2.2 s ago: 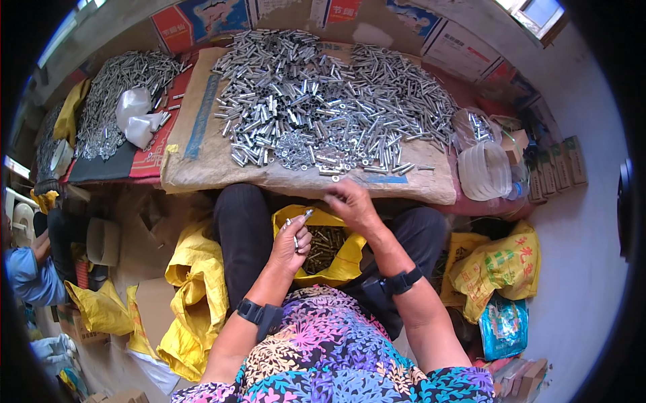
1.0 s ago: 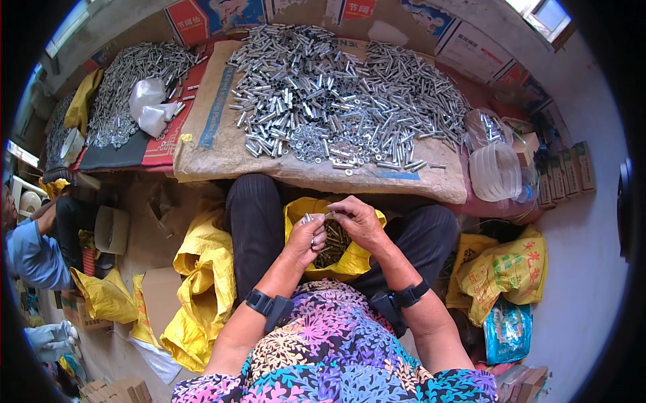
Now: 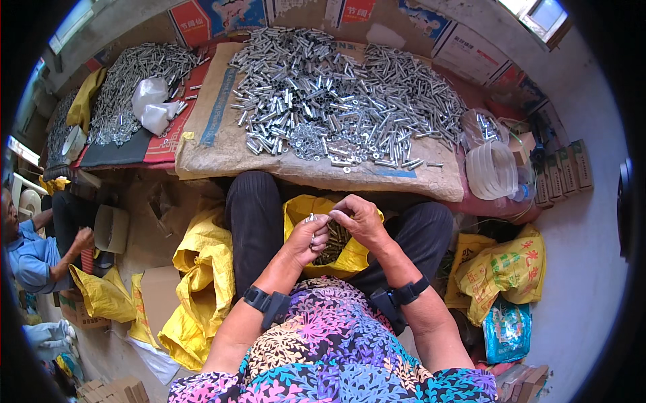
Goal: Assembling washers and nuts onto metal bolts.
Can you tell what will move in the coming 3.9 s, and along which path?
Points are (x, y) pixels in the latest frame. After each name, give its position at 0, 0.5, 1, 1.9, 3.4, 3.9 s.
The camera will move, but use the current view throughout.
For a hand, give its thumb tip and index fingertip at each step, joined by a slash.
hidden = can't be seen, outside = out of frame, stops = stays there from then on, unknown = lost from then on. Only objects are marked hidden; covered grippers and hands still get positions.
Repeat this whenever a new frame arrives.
bunch of silver sleeve bolts: (314, 226) (323, 221) (322, 223) (313, 224) (300, 205) (301, 208)
small silver hex nut: (330, 217) (339, 219) (344, 221) hidden hidden hidden
left hand: (324, 217)/(324, 221) (338, 219)/(338, 225) (334, 221)/(333, 221) (323, 208)/(326, 210) (300, 195)/(302, 198) (301, 198)/(303, 200)
right hand: (335, 213)/(338, 210) (346, 188)/(327, 191) (356, 187)/(338, 183) (334, 204)/(335, 203) (320, 162)/(322, 156) (327, 171)/(330, 168)

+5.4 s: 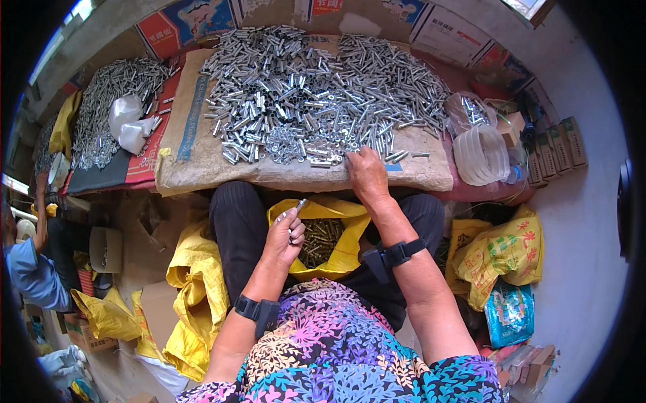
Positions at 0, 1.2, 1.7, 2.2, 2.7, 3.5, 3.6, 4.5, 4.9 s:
bunch of silver sleeve bolts: (290, 218) (295, 227) (299, 228) (300, 230) (298, 230) (317, 224) (308, 223) (306, 230) (307, 229)
small silver hex nut: (349, 154) (311, 208) (314, 213) (316, 216) (315, 215) (338, 216) (327, 215) hidden hidden
left hand: (294, 209)/(293, 213) (299, 213)/(302, 216) (305, 215)/(305, 220) (307, 218)/(306, 223) (304, 217)/(306, 220) (326, 221)/(328, 223) (317, 219)/(318, 221) (308, 217)/(313, 209) (316, 228)/(320, 218)
right hand: (352, 162)/(351, 160) (315, 210)/(309, 204) (318, 214)/(314, 208) (321, 214)/(320, 208) (320, 215)/(316, 209) (362, 167)/(334, 162) (342, 181)/(316, 178) (312, 243)/(311, 208) (320, 224)/(319, 205)

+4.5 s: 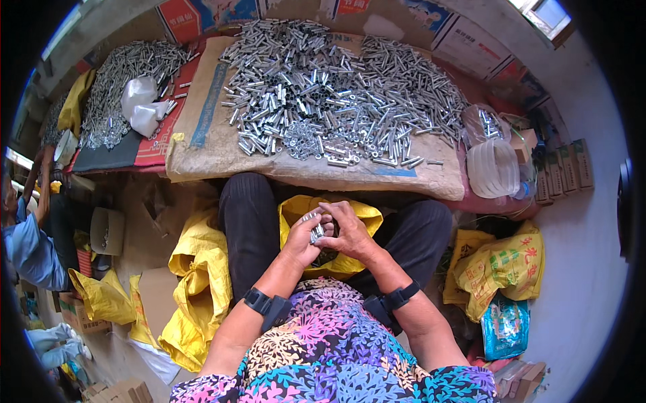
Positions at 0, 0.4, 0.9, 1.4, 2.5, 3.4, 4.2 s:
bunch of silver sleeve bolts: (315, 228) (317, 227) (315, 228) (312, 220) (305, 215) (296, 211) (303, 216)
flat silver washer: (354, 160) (354, 160) (354, 160) (353, 163) (318, 205) (305, 201) (313, 208)
small spring washer: hidden hidden hidden hidden hidden (321, 155) (317, 204)
left hand: (318, 215)/(324, 207) (326, 226)/(330, 217) (323, 218)/(327, 215) (318, 212)/(324, 214) (311, 207)/(313, 211) (302, 204)/(301, 209) (310, 209)/(312, 211)
right hand: (321, 242)/(323, 206) (330, 223)/(331, 203) (335, 210)/(333, 209) (356, 168)/(357, 161) (324, 206)/(325, 201) (322, 158)/(326, 155) (326, 201)/(327, 194)

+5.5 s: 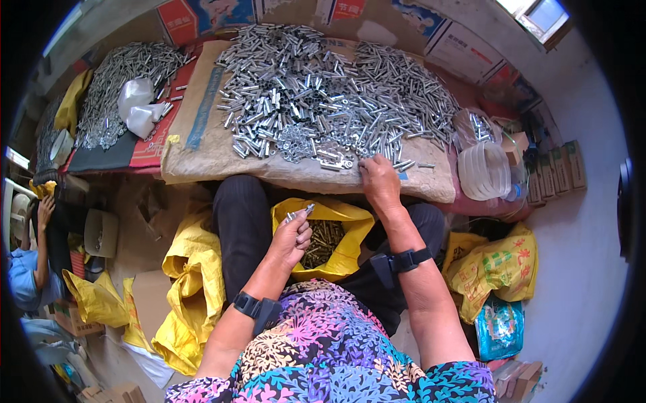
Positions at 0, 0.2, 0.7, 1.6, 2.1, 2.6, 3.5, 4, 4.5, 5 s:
bunch of silver sleeve bolts: (298, 217) (298, 218) (297, 219) (301, 226) (302, 225) (302, 226) (320, 228) (310, 229) (303, 223) (300, 223)
small silver hex nut: (361, 164) (362, 166) (311, 209) (317, 219) (319, 219) (318, 220) (339, 225) hidden hidden hidden
left hand: (303, 212)/(305, 214) (305, 213)/(305, 215) (304, 214)/(303, 215) (310, 219)/(311, 222) (311, 219)/(310, 223) (311, 220)/(312, 226) (332, 226)/(333, 231) (322, 232)/(320, 234) (310, 218)/(313, 217) (305, 216)/(308, 211)
right hand: (362, 169)/(363, 166) (363, 171)/(365, 167) (317, 210)/(313, 202) (323, 219)/(320, 213) (324, 220)/(321, 212) (323, 220)/(323, 215) (357, 187)/(330, 182) (319, 223)/(315, 218) (331, 207)/(329, 204) (353, 171)/(354, 167)

